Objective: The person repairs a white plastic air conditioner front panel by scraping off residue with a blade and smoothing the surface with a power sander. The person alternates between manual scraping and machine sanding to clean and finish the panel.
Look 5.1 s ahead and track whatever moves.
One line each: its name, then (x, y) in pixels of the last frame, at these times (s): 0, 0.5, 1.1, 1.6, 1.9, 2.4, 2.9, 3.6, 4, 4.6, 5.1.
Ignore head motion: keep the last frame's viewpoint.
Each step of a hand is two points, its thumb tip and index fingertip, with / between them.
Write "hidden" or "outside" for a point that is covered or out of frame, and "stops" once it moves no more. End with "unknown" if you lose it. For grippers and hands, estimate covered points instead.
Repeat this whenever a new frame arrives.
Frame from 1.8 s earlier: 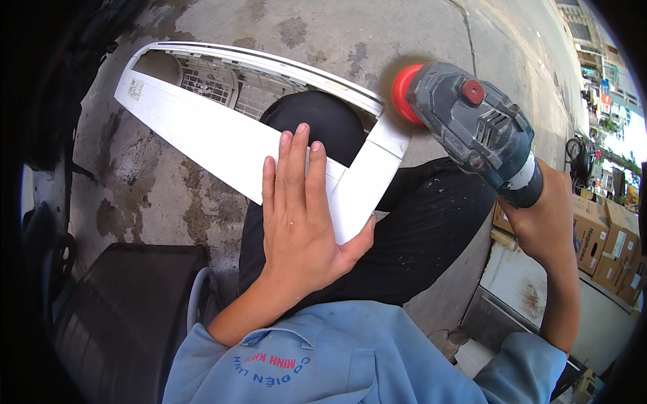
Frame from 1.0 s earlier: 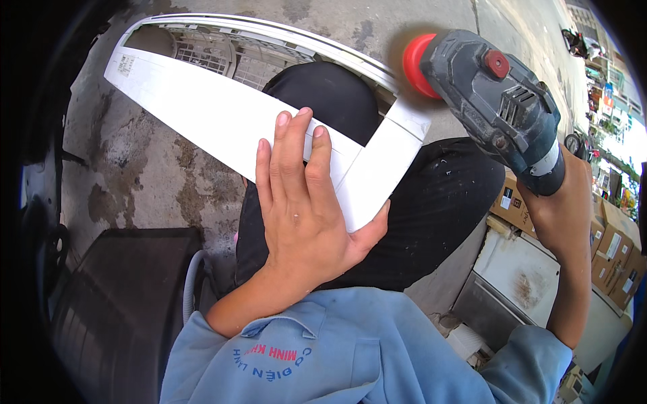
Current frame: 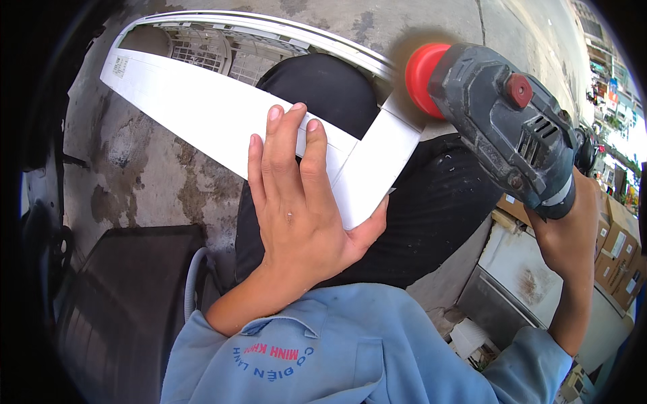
white plastic air conditioner front panel: (268, 101) (270, 100) (268, 97) (273, 97) (272, 98) (272, 95) (271, 97) (263, 98) (269, 100) (291, 96) (308, 83)
gray cordless power sander with red head: (508, 126) (514, 109) (505, 114) (507, 103) (503, 103) (515, 121) (498, 104) (485, 105) (590, 97) (510, 120) (492, 139)
left hand: (368, 198)/(317, 120) (369, 199)/(320, 121) (372, 200)/(320, 122) (369, 198)/(317, 126) (371, 199)/(316, 127) (368, 198)/(317, 128) (368, 197)/(319, 126) (370, 199)/(319, 140) (364, 204)/(311, 141) (373, 224)/(335, 151) (420, 197)/(379, 124)
right hand: (537, 201)/(550, 160) (536, 188)/(549, 148) (532, 195)/(546, 149) (530, 185)/(546, 141) (531, 189)/(547, 144) (532, 204)/(548, 158) (530, 184)/(546, 141) (526, 191)/(540, 143) (558, 157)/(565, 154) (491, 144)/(493, 147) (408, 160)/(411, 163)

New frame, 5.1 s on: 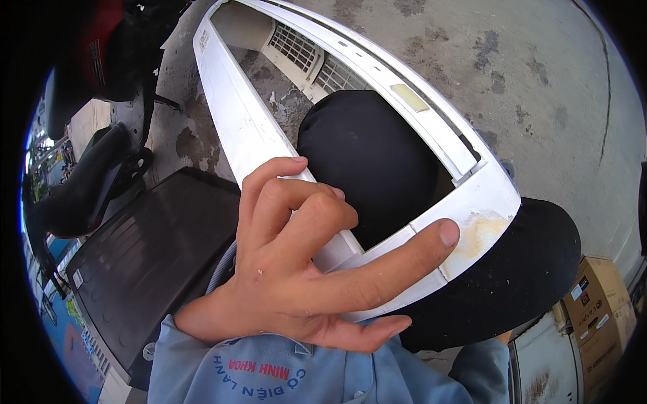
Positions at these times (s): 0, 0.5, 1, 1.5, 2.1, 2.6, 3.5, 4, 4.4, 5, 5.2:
white plastic air conditioner front panel: (339, 146) (361, 150) (398, 142) (424, 161) (375, 132) (381, 123) (376, 126) (376, 127) (375, 124) (375, 130) (378, 125)
gray cordless power sander with red head: (579, 233) (554, 240) (530, 244) stops
thin metal scraper blade: hidden hidden (455, 232) (510, 242) (629, 262) (530, 191) (504, 154) (505, 172) (519, 151) (486, 167) (484, 144)
left hand: (406, 330)/(410, 228) (410, 317)/(396, 209) (317, 283)/(315, 151) (371, 267)/(376, 184) (422, 287)/(419, 203) (428, 293)/(435, 218) (418, 283)/(430, 212) (409, 284)/(422, 209) (413, 274)/(426, 199) (415, 277)/(397, 230) (419, 275)/(401, 230)
right hand: (495, 213)/(497, 217) (485, 220)/(484, 225) (514, 221)/(519, 224) (439, 216)/(444, 223) (621, 272)/(624, 262) (542, 250)/(546, 222) (533, 230)/(536, 211) (526, 231)/(533, 219) (527, 225)/(532, 214) (521, 229)/(525, 214) (520, 215)/(524, 198)

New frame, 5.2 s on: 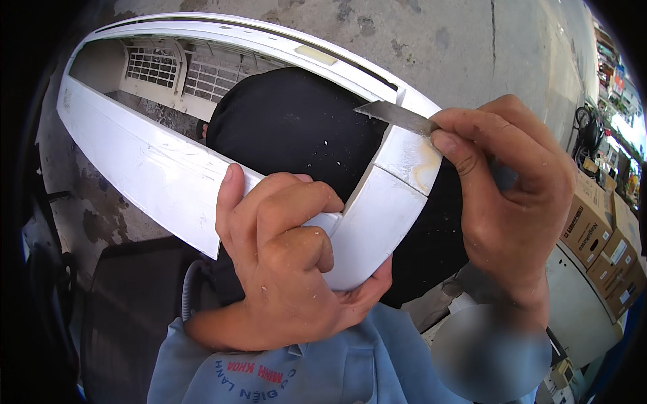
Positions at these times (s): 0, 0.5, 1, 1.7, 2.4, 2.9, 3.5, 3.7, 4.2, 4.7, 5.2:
white plastic air conditioner front panel: (253, 124) (252, 125) (253, 123) (250, 122) (247, 118) (240, 134) (237, 134) (223, 138) (185, 154) (610, 192) outside
thin metal scraper blade: (400, 117) (398, 115) (394, 138) (382, 169) (392, 121) (472, 63) (437, 267) (422, 257) (583, 178) (570, 264) (529, 311)
left hand: (364, 252)/(326, 232) (367, 252)/(328, 233) (367, 249)/(326, 235) (365, 251)/(322, 243) (360, 248)/(322, 236) (346, 265)/(313, 255) (346, 279)/(310, 265) (352, 271)/(322, 247) (347, 216)/(284, 147) unknown
right hand: (445, 156)/(444, 139) (446, 143)/(443, 126) (443, 149)/(444, 136) (447, 172)/(447, 160) (446, 155)/(445, 142) (491, 110)/(496, 93) (461, 248)/(475, 244) (447, 239)/(457, 234) (573, 201)/(572, 169) (566, 268)/(570, 256) (520, 313)/(528, 308)

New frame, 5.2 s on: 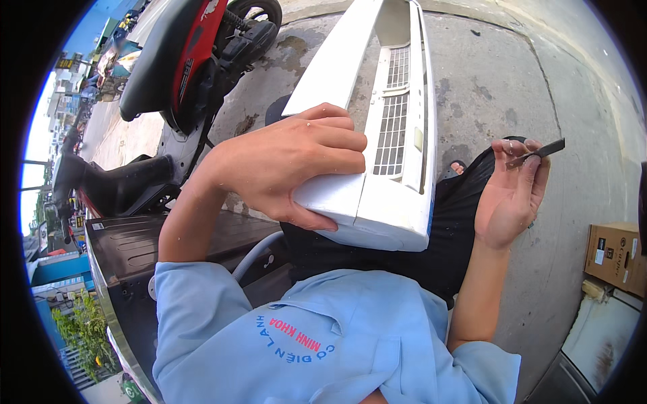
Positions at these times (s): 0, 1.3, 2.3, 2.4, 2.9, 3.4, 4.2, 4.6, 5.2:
white plastic air conditioner front panel: (374, 126) (341, 99) stops
thin metal scraper blade: (541, 153) (385, 150) (424, 130) (427, 129) (425, 144) (426, 168) (428, 170) (432, 153) (441, 153)
left hand: (327, 226)/(349, 177) (309, 97)/(300, 94) (388, 137)/(373, 114) (383, 143)/(370, 117) (374, 142)/(362, 118) (359, 167)/(360, 140) (376, 166)/(373, 136) (368, 161)/(371, 139) (382, 159)/(376, 125)
right hand: (538, 162)/(529, 141) (404, 140)/(400, 130) (447, 144)/(449, 141) (449, 144)/(450, 140) (454, 171)/(451, 151) (462, 194)/(459, 168) (460, 185)/(462, 165) (456, 178)/(460, 157) (462, 173)/(466, 150)

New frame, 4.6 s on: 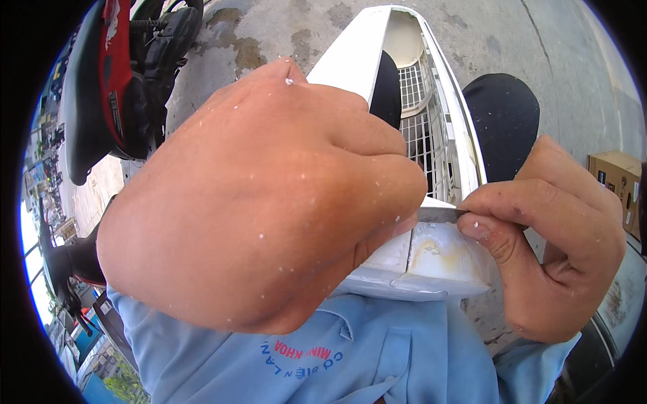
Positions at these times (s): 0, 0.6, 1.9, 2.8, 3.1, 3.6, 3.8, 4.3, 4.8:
thin metal scraper blade: (438, 214) (453, 236) (431, 247) (421, 184) (419, 186) (414, 245) (410, 248) (447, 200) (429, 260)
left hand: (343, 235)/(340, 218) (363, 246)/(342, 219) (356, 239)/(342, 219) (355, 221)/(332, 203) (352, 218)/(328, 203) (357, 233)/(334, 225) (334, 236)/(317, 227) (372, 245)/(361, 218) (342, 252)/(332, 235)
right hand: (470, 232)/(478, 210) (480, 242)/(492, 217) (468, 242)/(482, 219) (460, 212)/(472, 191) (459, 210)/(468, 191) (462, 236)/(472, 213) (454, 236)/(463, 213) (468, 238)/(482, 214) (462, 251)/(478, 230)

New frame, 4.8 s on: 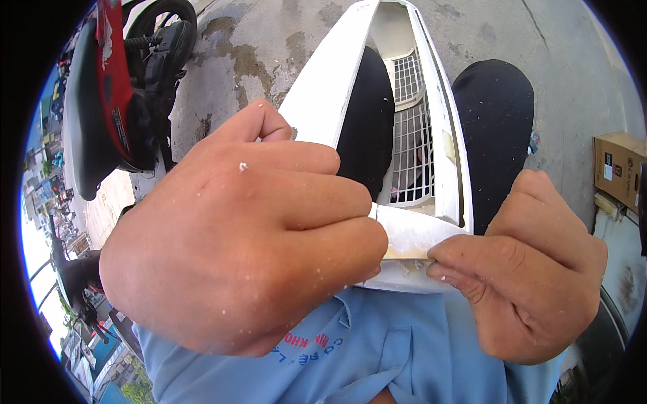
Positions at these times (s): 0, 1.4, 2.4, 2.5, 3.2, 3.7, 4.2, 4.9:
thin metal scraper blade: (406, 260) (420, 271) (416, 244) (420, 203) (573, 95) (553, 90) (541, 83) (462, 168)
left hand: (324, 257)/(308, 243) (381, 270)/(364, 258) (350, 255)/(327, 245) (350, 242)/(330, 228) (313, 214)/(301, 109) (226, 313)/(301, 246) (224, 337)/(310, 267) (269, 161)/(280, 137)
right hand: (445, 248)/(456, 227) (462, 253)/(470, 239) (447, 245)/(458, 233) (442, 238)/(456, 224) (581, 145)/(580, 125) (549, 114)/(543, 103) (543, 106)/(540, 95) (490, 184)/(484, 152)

